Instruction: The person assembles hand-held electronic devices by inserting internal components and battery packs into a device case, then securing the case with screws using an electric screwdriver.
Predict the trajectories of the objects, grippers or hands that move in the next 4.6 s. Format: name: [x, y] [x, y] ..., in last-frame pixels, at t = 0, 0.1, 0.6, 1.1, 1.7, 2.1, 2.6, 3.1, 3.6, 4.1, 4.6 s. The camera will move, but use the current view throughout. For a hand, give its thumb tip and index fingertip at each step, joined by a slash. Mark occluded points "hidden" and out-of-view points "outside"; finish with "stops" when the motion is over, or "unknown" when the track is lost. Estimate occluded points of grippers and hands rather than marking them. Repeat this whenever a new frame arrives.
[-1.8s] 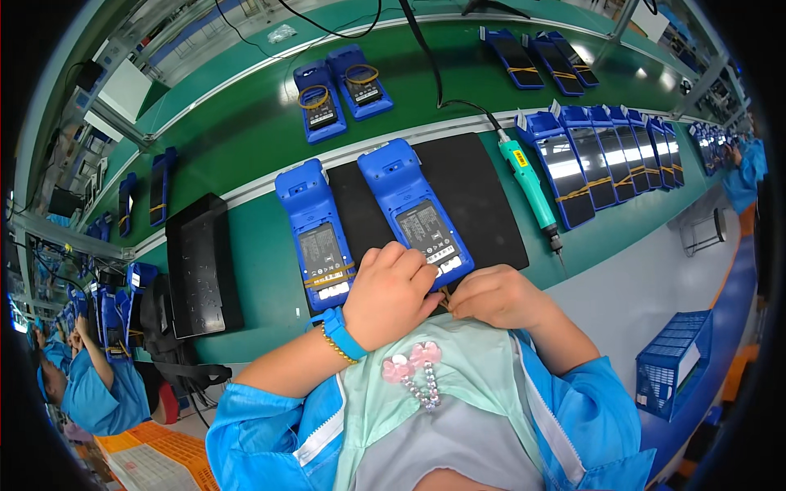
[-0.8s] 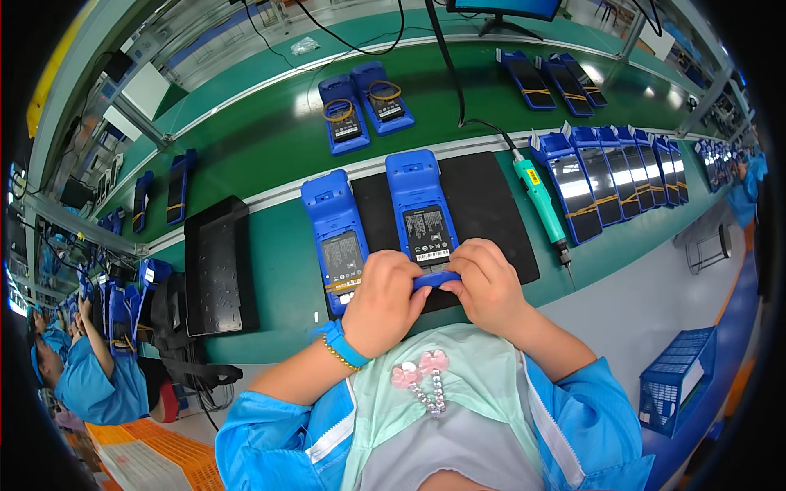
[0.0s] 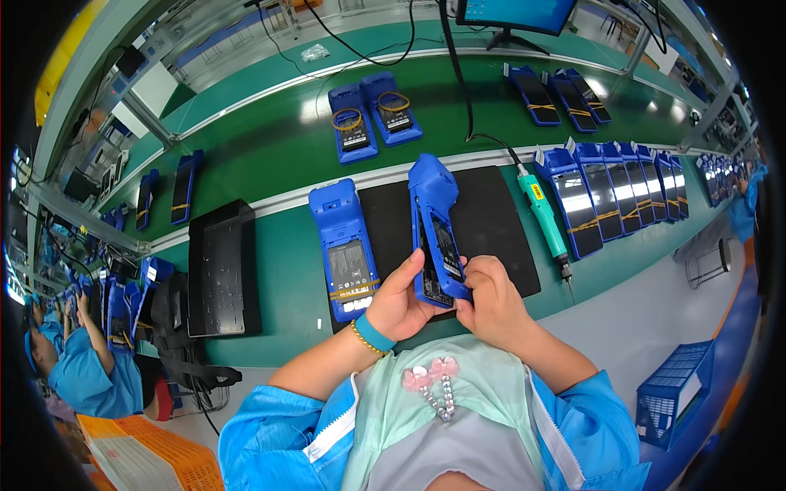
blue handheld terminal: [436, 231] [436, 230] [420, 228] [418, 216] [420, 204] [426, 202] [423, 199] [421, 208] [426, 215] [425, 216] [417, 212]
left hand: [416, 248]/[455, 251] [413, 248]/[452, 251] [422, 255]/[440, 251] [449, 251]/[420, 233] [447, 248]/[407, 221] [460, 257]/[409, 223] [463, 250]/[403, 215] [438, 254]/[413, 228] [433, 281]/[429, 238] [437, 293]/[424, 231] [434, 286]/[417, 228]
right hand: [455, 302]/[464, 282] [456, 300]/[467, 279] [457, 292]/[464, 261] [464, 277]/[465, 253] [468, 259]/[462, 228] [457, 247]/[454, 240] [462, 235]/[464, 227] [454, 242]/[441, 238] [446, 261]/[441, 258] [450, 270]/[444, 269] [456, 264]/[455, 266]

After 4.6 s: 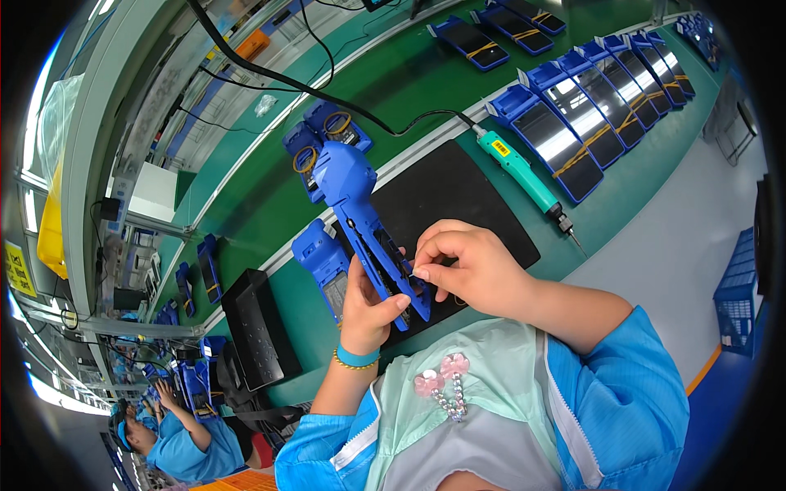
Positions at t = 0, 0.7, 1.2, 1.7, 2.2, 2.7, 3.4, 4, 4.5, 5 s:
blue handheld terminal: [368, 234] [358, 243] [368, 244] [367, 242] [377, 240] [374, 239] [362, 240] [325, 250] [278, 293] [248, 332]
black battery pack: hidden [378, 273] [389, 277] [390, 277] [403, 274] [399, 274] [384, 270] [341, 277] [298, 319] [270, 350]
left hand: [409, 297]/[385, 243] [363, 316]/[384, 238] [376, 319]/[391, 241] [376, 322]/[406, 261] [408, 328]/[392, 254] [400, 323]/[395, 256] [374, 313]/[391, 248] [313, 327]/[359, 233] [278, 361]/[319, 266] [261, 375]/[283, 302]
right hand: [420, 271]/[423, 271] [422, 266]/[419, 271] [417, 282]/[413, 282] [423, 277]/[415, 274] [420, 265]/[416, 269] [426, 272]/[426, 265] [436, 260]/[436, 260] [455, 251]/[453, 241] [467, 261]/[467, 260] [295, 262]/[293, 262]

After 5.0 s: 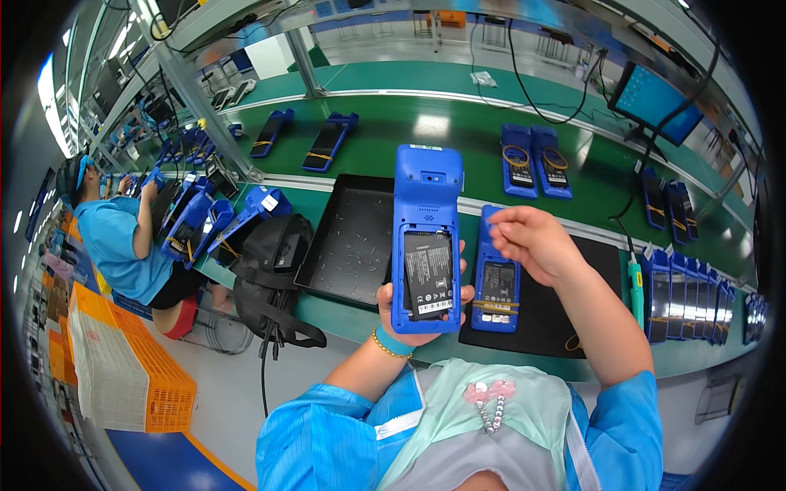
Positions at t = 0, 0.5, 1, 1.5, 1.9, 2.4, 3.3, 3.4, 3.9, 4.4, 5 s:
blue handheld terminal: [426, 239] [363, 252] [381, 242] [399, 242] [358, 230] [398, 172] [449, 141] [467, 144] [463, 136] stops
black battery pack: [429, 275] [362, 291] [381, 278] [415, 318] [440, 291] [536, 183] [459, 143] [470, 146] stops
yellow rubber band: [574, 342] [574, 342] [574, 342] [574, 342] [574, 342] [574, 342] [574, 342] [574, 342] [576, 345] [467, 135] [453, 144]
left hand: [384, 289]/[459, 244] [322, 306]/[402, 253] [343, 292]/[395, 255] [364, 277]/[420, 254] [354, 271]/[374, 222] [380, 192]/[421, 178] [450, 143]/[447, 144] [450, 134]/[442, 131] [490, 152]/[488, 140] [450, 264]/[461, 233] [471, 334]/[479, 297]
right hand: [500, 225]/[494, 222] [337, 180]/[327, 184] [396, 300]/[382, 247] [408, 289]/[404, 255] [437, 320]/[454, 265] [535, 207]/[538, 201] [466, 154]/[488, 156] [484, 164]/[502, 158] [577, 353]/[585, 343] [467, 147]/[480, 140] [507, 342]/[518, 308]

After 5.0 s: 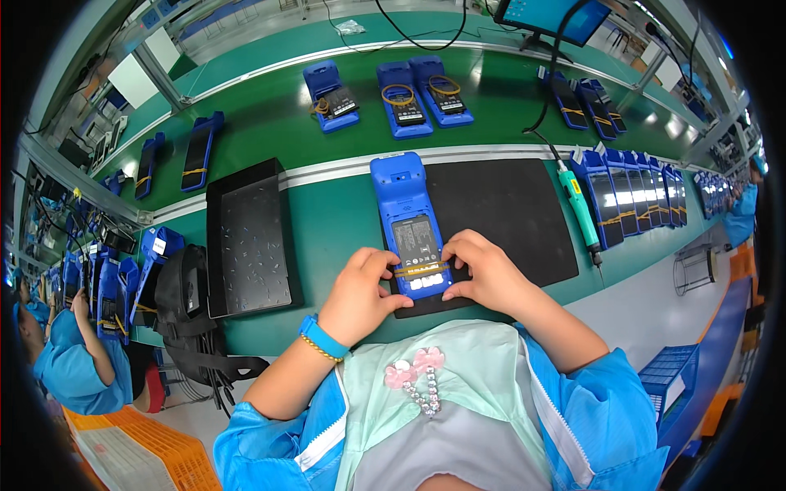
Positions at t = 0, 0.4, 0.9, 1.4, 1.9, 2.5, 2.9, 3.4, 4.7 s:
blue handheld terminal: [410, 226] [417, 226] [425, 218] [428, 216] [424, 220] [445, 203] [419, 202] [396, 217] [408, 220]
yellow rubber band: [420, 269] [432, 280] [443, 287] [449, 291] [440, 306] [423, 258] hidden hidden hidden
left hand: [406, 304]/[398, 263] [422, 302]/[424, 272] [423, 299]/[415, 290] [429, 295]/[422, 304] [416, 316]/[418, 313] [410, 264]/[402, 245] [427, 237]/[434, 210] [400, 234]/[427, 216] [426, 249]/[429, 228]
right hand: [448, 299]/[446, 260] [441, 300]/[449, 279] [443, 295]/[453, 285] [452, 301]/[453, 299] [457, 301]/[455, 291] [461, 272]/[472, 213] [462, 292]/[457, 216] [456, 306]/[451, 255] [466, 308]/[453, 256]

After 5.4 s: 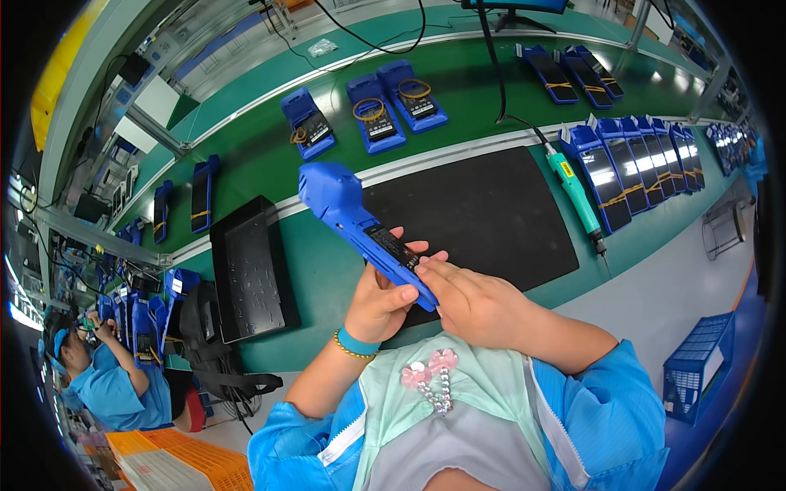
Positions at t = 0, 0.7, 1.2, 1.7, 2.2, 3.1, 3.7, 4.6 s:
blue handheld terminal: [366, 234] [383, 233] [383, 234] [300, 238] [175, 248] [113, 269] [117, 264] [117, 271]
left hand: [410, 285]/[408, 229] [402, 276]/[418, 235] [386, 275]/[416, 229] [256, 292]/[350, 227] [144, 297]/[202, 251] [123, 328]/[113, 330] [133, 310]/[121, 316] [137, 305]/[126, 313]
right hand: [444, 304]/[426, 270] [448, 297]/[438, 267] [445, 296]/[438, 254] [437, 306]/[425, 261] [122, 216]/[137, 165] [93, 257]/[105, 249] [99, 260]/[108, 247] [99, 269]/[107, 257]

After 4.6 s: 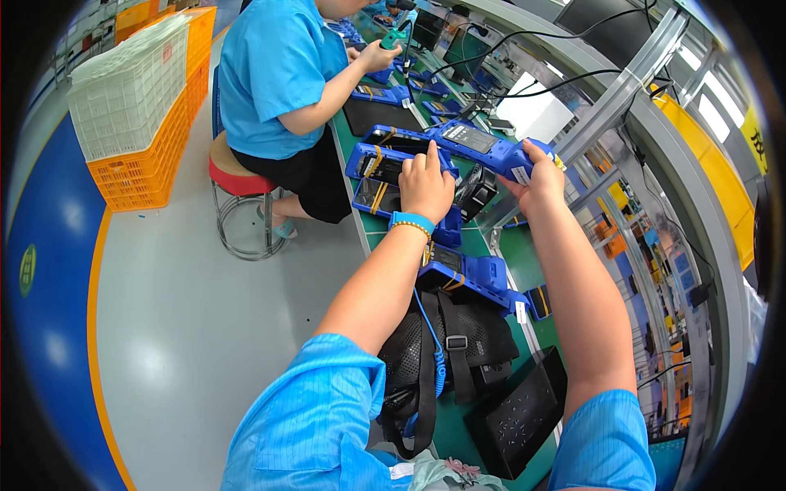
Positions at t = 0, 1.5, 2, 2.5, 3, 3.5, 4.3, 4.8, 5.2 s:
blue handheld terminal: [491, 151] [493, 152] [493, 153] [494, 153] [491, 151] [493, 150] [494, 153] [538, 221] [598, 429]
right hand: [523, 140]/[524, 151] [523, 142]/[529, 155] [521, 142]/[529, 155] [521, 143]/[530, 154] [521, 142]/[531, 153] [520, 143]/[533, 154] [522, 144]/[534, 153] [585, 223]/[578, 227] [637, 445]/[629, 429]

